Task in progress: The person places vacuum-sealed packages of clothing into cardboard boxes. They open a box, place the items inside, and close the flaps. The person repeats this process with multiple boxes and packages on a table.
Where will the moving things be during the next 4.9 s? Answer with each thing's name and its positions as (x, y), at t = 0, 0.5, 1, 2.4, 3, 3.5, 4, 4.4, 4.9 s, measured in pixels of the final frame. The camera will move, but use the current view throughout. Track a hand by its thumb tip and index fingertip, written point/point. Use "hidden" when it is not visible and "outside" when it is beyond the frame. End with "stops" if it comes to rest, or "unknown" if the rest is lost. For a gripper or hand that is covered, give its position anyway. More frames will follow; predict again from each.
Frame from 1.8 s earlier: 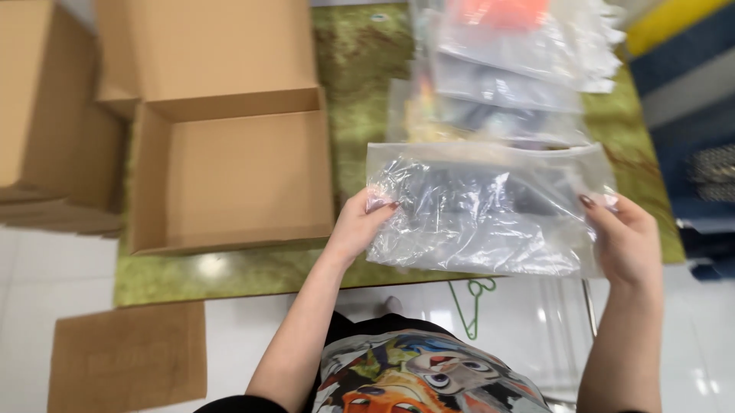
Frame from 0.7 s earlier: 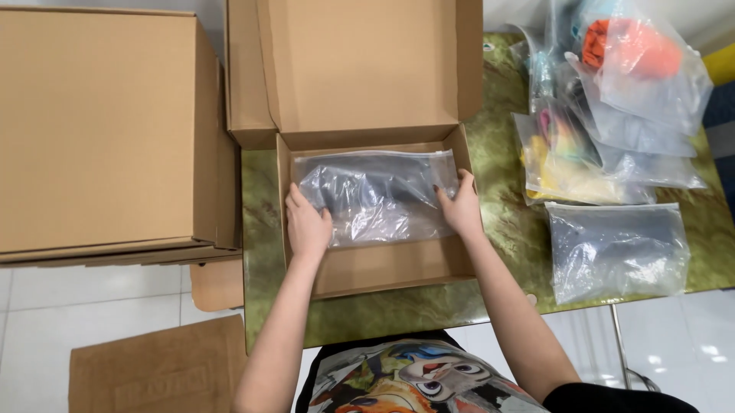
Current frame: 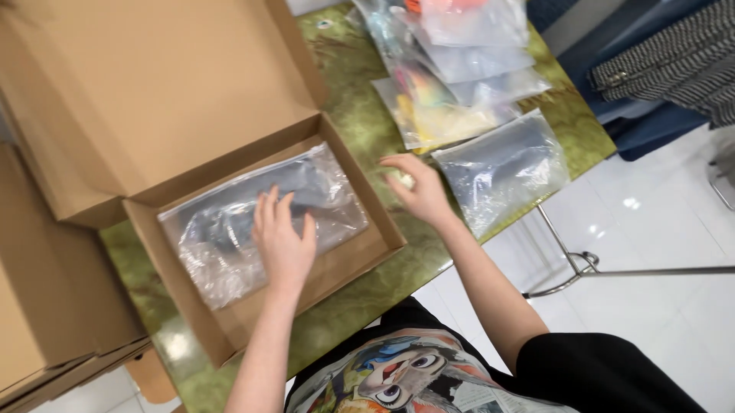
clear plastic bag with dark clothing: (260, 220) (259, 196) stops
clear plastic bag with dark clothing: (503, 170) (491, 173) (483, 177) (301, 236) (295, 244) stops
brown cardboard mailer box: (264, 229) (264, 229) (264, 229) (264, 229) (264, 229) (264, 229) (270, 183) (268, 183) (288, 206)
left hand: (307, 217)/(292, 195) (455, 188)/(429, 188) (488, 168)/(458, 181) (242, 271)/(213, 280) (263, 264)/(223, 248) (111, 160)/(74, 152) (88, 139)/(93, 154) (59, 157)/(78, 166) (122, 237)/(131, 233)
right hand: (384, 177)/(379, 163) (554, 147)/(570, 136) (543, 132)/(540, 139) (350, 198)/(353, 178) (304, 249)/(305, 206) (301, 84)/(314, 49) (297, 46)/(306, 60) (333, 56)/(332, 77) (357, 119)/(355, 119)

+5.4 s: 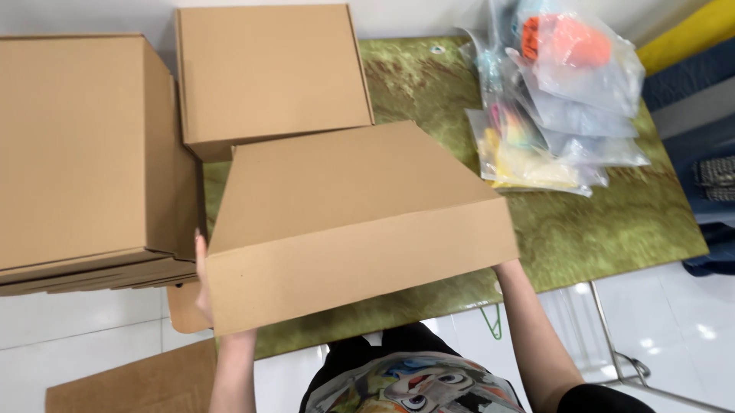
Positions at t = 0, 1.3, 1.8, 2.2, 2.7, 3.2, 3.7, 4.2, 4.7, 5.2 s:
brown cardboard mailer box: (350, 218) (351, 244) (353, 246) (375, 275) (363, 234) (367, 227) (365, 237) (364, 237) (353, 246) (353, 243)
left hand: (230, 255)/(220, 239) (284, 302)/(239, 295) (284, 312)/(241, 289) (141, 326)/(187, 269) (210, 265)/(205, 274) (190, 254)/(199, 272) (165, 288)/(178, 231) (227, 278)/(199, 244) (271, 318)/(247, 296) (344, 270)/(319, 237)
right hand: (471, 211)/(485, 187) (434, 261)/(462, 228) (445, 256)/(460, 233) (593, 243)/(521, 204) (520, 198)/(501, 187) (564, 170)/(506, 174) (511, 180)/(498, 166) (483, 214)/(487, 195) (452, 273)/(466, 239) (356, 244)/(376, 206)

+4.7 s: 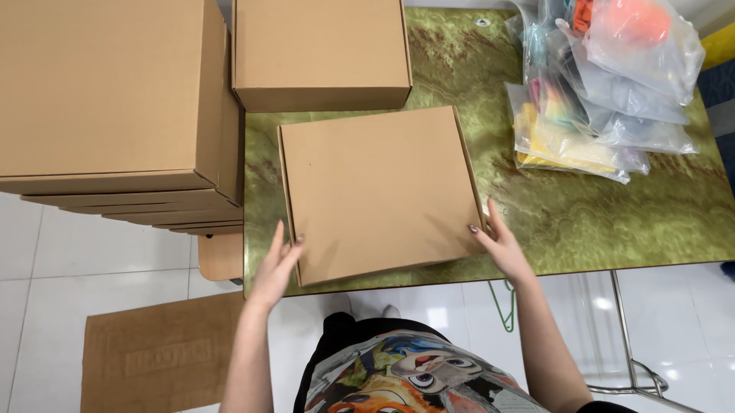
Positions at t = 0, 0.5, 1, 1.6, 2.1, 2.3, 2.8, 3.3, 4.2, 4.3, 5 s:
brown cardboard mailer box: (381, 193) (381, 193) (382, 195) (396, 218) (432, 227) (425, 174) (354, 60) (326, 18) outside outside (314, 2)
left hand: (303, 236)/(280, 222) (370, 213)/(350, 181) (314, 235)/(289, 226) (325, 271)/(304, 252) (347, 310)/(325, 268) (344, 257)/(313, 213) (239, 82)/(216, 82) (256, 34)/(231, 66) (279, 23)/(250, 42) (288, 45)/(264, 61) (310, 234)/(304, 231)
right hand: (476, 228)/(493, 198) (384, 190)/(407, 158) (450, 218)/(460, 211) (497, 242)/(494, 229) (563, 264)/(547, 233) (558, 213)/(550, 187) (453, 87)/(457, 73) (426, 49)/(426, 45) (393, 36)/(424, 23) (397, 55)/(426, 36) (371, 219)/(379, 197)

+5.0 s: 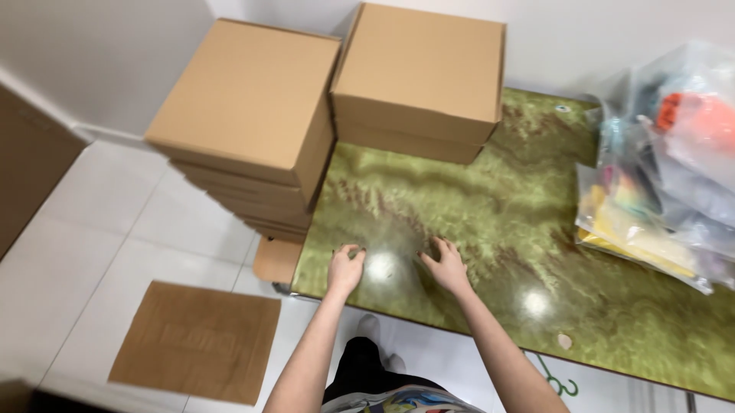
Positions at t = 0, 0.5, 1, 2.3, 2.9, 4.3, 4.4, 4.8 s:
brown cardboard mailer box: (247, 94) (247, 94) (248, 98) (328, 102) (454, 301) (419, 226) (422, 225) (436, 241)
left hand: (363, 250)/(357, 247) (207, 227)/(201, 226) (126, 125)/(126, 135) (150, 154)/(166, 140) (362, 271)/(355, 252) (361, 272)/(346, 265) (361, 268)/(346, 262) (364, 267)/(350, 265)
right hand: (420, 254)/(432, 237) (339, 217)/(351, 205) (241, 124)/(286, 136) (326, 237)/(371, 207) outside (518, 271)/(528, 276) (518, 280)/(528, 287) (520, 308)/(525, 324)

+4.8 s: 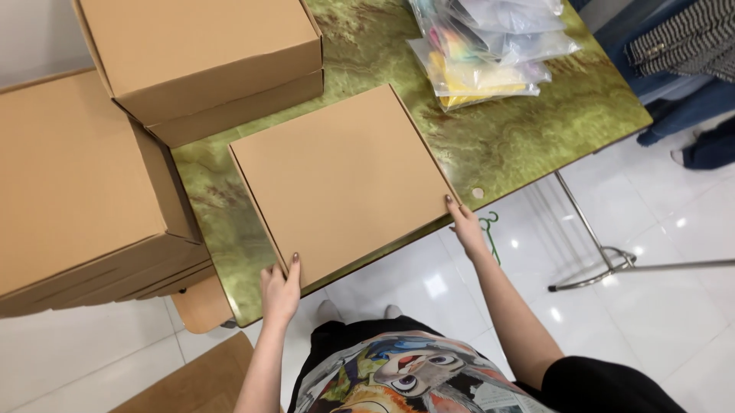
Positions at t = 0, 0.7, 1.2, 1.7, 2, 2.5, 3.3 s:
brown cardboard mailer box: (342, 184) (357, 193) (356, 197) (353, 189) (369, 187) (342, 169) (319, 170)
left hand: (296, 255)/(282, 261) (315, 270)/(292, 274) (307, 267)/(294, 280) (318, 274)/(314, 315) (276, 229)/(272, 265) (244, 189)/(220, 177) (175, 104)/(159, 92)
right hand: (442, 194)/(451, 202) (456, 199)/(456, 203) (456, 201)/(459, 208) (463, 201)/(465, 205) (504, 141)/(493, 139) (434, 88)/(456, 52) (389, 41)/(402, 9)

